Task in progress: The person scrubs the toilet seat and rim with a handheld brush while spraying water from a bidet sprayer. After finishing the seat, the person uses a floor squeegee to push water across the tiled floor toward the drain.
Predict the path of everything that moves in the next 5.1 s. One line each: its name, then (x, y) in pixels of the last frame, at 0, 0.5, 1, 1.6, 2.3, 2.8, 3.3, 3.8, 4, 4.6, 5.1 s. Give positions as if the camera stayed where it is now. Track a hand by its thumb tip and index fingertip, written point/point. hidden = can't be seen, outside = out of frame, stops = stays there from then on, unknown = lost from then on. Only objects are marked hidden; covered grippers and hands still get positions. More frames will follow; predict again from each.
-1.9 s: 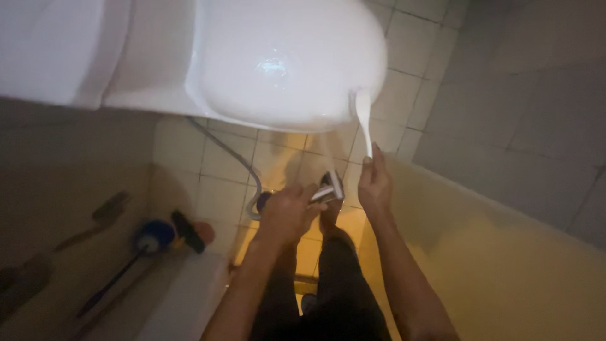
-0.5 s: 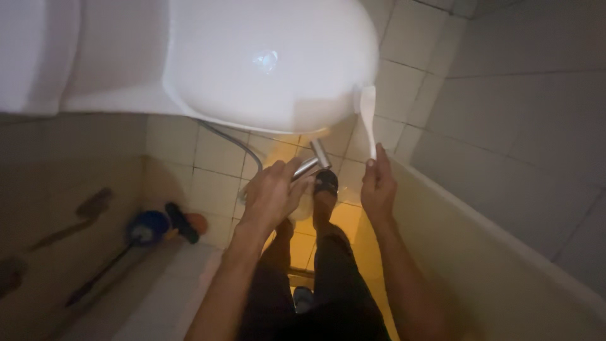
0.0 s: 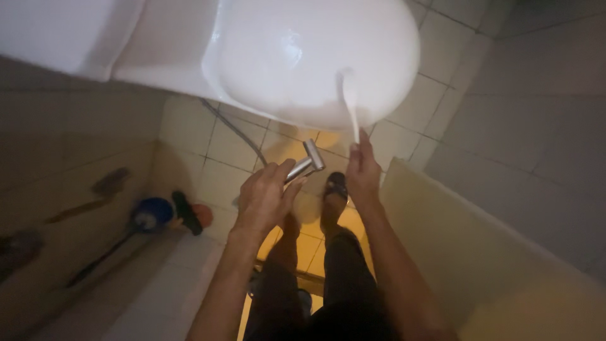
white handheld scrub brush: (351, 106) (270, 73) (318, 111) (404, 129) (422, 122) (424, 124) (424, 72) (387, 133) (398, 118) (393, 109) (359, 133)
chrome bidet sprayer with hose: (302, 168) (270, 175) (301, 187) (346, 195) (383, 191) (384, 189) (376, 186) (369, 185) (360, 184) (357, 192) (318, 199)
left hand: (302, 180)/(293, 163) (270, 189)/(261, 172) (297, 203)/(293, 182) (343, 206)/(337, 188) (379, 204)/(372, 189) (381, 206)/(373, 186) (372, 203)/(365, 179) (370, 198)/(361, 176) (360, 201)/(350, 181) (355, 209)/(348, 187) (313, 216)/(309, 190)
right hand: (355, 146)/(362, 127) (285, 117)/(290, 94) (329, 148)/(334, 128) (403, 164)/(409, 149) (421, 164)/(427, 149) (422, 165)/(430, 150) (425, 117)/(435, 98) (374, 171)/(393, 151) (394, 156)/(405, 139) (391, 148)/(401, 132) (362, 175)/(371, 153)

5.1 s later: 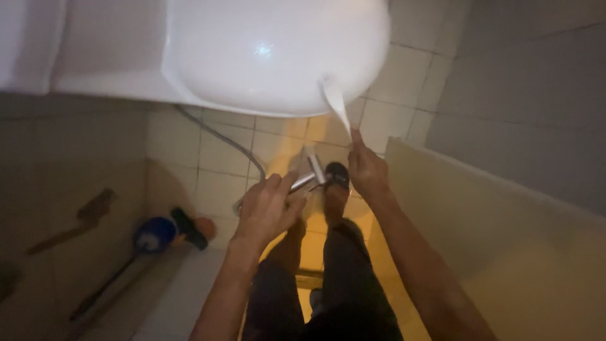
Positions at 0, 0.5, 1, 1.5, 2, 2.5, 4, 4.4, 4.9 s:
white handheld scrub brush: (338, 106) (230, 106) (311, 125) (352, 93) (361, 69) (405, 13) outside outside outside
chrome bidet sprayer with hose: (305, 180) (253, 187) (269, 183) (293, 178) (322, 151) (355, 89) (354, 36) (333, 26) (353, 25)
left hand: (302, 198)/(293, 173) (258, 202)/(244, 186) (272, 201)/(261, 184) (294, 195)/(281, 173) (322, 166)/(307, 145) (357, 106)/(345, 81) (357, 50)/(339, 42) (337, 40)/(320, 35) (360, 43)/(338, 32)
right hand: (350, 149)/(355, 125) (261, 148)/(251, 121) (334, 173)/(334, 147) (353, 130)/(363, 110) (359, 104)/(370, 87) (419, 41)/(420, 36) outside outside outside

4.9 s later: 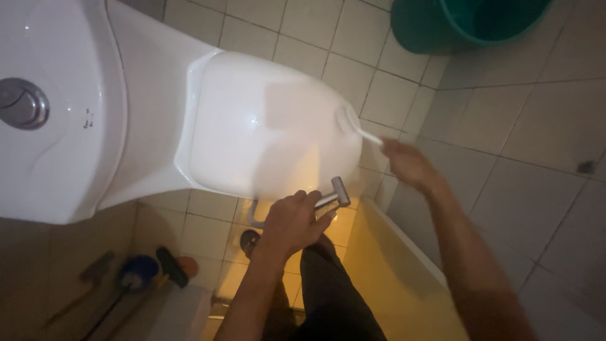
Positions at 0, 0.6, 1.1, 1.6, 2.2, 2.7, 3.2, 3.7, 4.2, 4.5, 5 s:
white handheld scrub brush: (358, 129) (296, 56) (199, 54) (275, 126) (285, 115) (290, 111) (354, 133) (352, 141) (344, 100) (356, 162) (355, 111)
chrome bidet sprayer with hose: (329, 199) (295, 199) (264, 203) (264, 211) (275, 222) (263, 225) (296, 215) (307, 219) (323, 204) (333, 207) (338, 216)
left hand: (332, 216)/(318, 199) (304, 214)/(288, 207) (271, 219)/(257, 203) (269, 231)/(255, 213) (280, 238)/(265, 221) (269, 240)/(256, 226) (302, 229)/(291, 210) (313, 233)/(304, 208) (325, 220)/(312, 204) (336, 222)/(324, 205) (342, 231)/(328, 211)
right hand: (385, 147)/(383, 145) (326, 63)/(328, 62) (230, 78)/(230, 69) (295, 162)/(296, 139) (295, 153)/(301, 132) (305, 149)/(314, 128) (358, 165)/(366, 149) (354, 178)/(363, 159) (347, 136)/(355, 117) (359, 193)/(367, 178) (363, 141)/(368, 125)

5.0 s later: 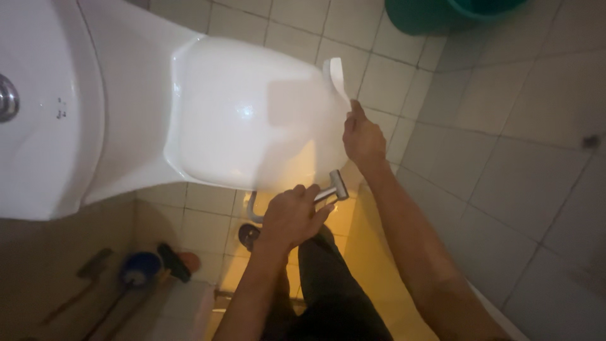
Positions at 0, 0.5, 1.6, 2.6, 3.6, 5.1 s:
white handheld scrub brush: (339, 85) (342, 140) (292, 143) (218, 115) (205, 89) (222, 88)
chrome bidet sprayer with hose: (327, 193) (306, 207) (257, 219) (241, 227) (250, 213) (244, 214)
left hand: (332, 208)/(316, 189) (313, 226)/(302, 200) (264, 235)/(249, 218) (246, 245)/(233, 230) (258, 228)/(243, 214) (252, 229)/(236, 216)
right hand: (349, 116)/(354, 100) (347, 177)/(355, 159) (315, 178)/(317, 155) (244, 149)/(244, 125) (228, 122)/(231, 99) (245, 126)/(251, 102)

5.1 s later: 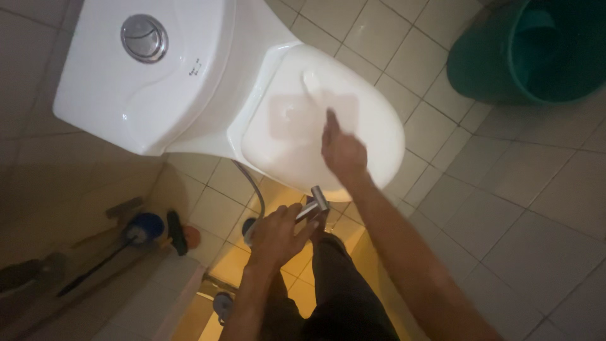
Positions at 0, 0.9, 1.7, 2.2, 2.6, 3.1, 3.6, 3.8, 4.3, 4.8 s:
white handheld scrub brush: (316, 93) (330, 88) (293, 117) (281, 114) (286, 129) (384, 139) (326, 161) (299, 162) (259, 192) (251, 189)
chrome bidet sprayer with hose: (309, 208) (296, 203) (303, 202) (309, 191) (302, 189) (279, 198) (251, 219) (242, 228) (212, 255) (235, 255)
left hand: (314, 224)/(298, 208) (302, 218)/(287, 201) (309, 215)/(295, 201) (312, 203)/(302, 191) (306, 201)/(296, 187) (282, 207)/(272, 195) (255, 230)/(244, 213) (248, 242)/(238, 227) (214, 268)/(206, 252) (233, 269)/(227, 251)
right hand: (325, 131)/(334, 112) (341, 127)/(348, 106) (310, 154)/(313, 132) (303, 151)/(301, 127) (311, 164)/(310, 139) (386, 177)/(397, 158) (332, 199)/(339, 184) (306, 202)/(313, 186) (265, 229)/(272, 212) (261, 236)/(268, 209)

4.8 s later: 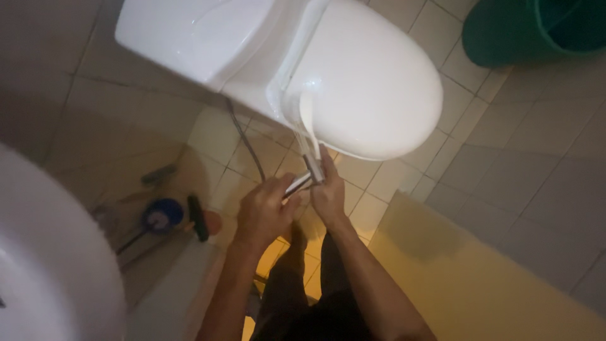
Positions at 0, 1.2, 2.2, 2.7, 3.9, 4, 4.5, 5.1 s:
white handheld scrub brush: (308, 123) (379, 94) (460, 143) (474, 123) outside outside (352, 62) outside
chrome bidet sprayer with hose: (301, 181) (391, 184) (446, 199) (453, 187) (398, 128) (385, 125) (356, 128) (346, 131)
left hand: (299, 195)/(293, 177) (390, 195)/(383, 176) (444, 211)/(432, 196) (449, 199)/(444, 180) (401, 140)/(387, 125) (389, 137)/(375, 127) (358, 139)/(347, 124) (350, 140)/(335, 130)
right hand: (318, 173)/(324, 147) (376, 141)/(385, 124) (453, 174)/(457, 167) (470, 152)/(473, 144) (411, 25)/(415, 15) (397, 19)/(404, 4) (367, 104)/(371, 77) (379, 22)/outside

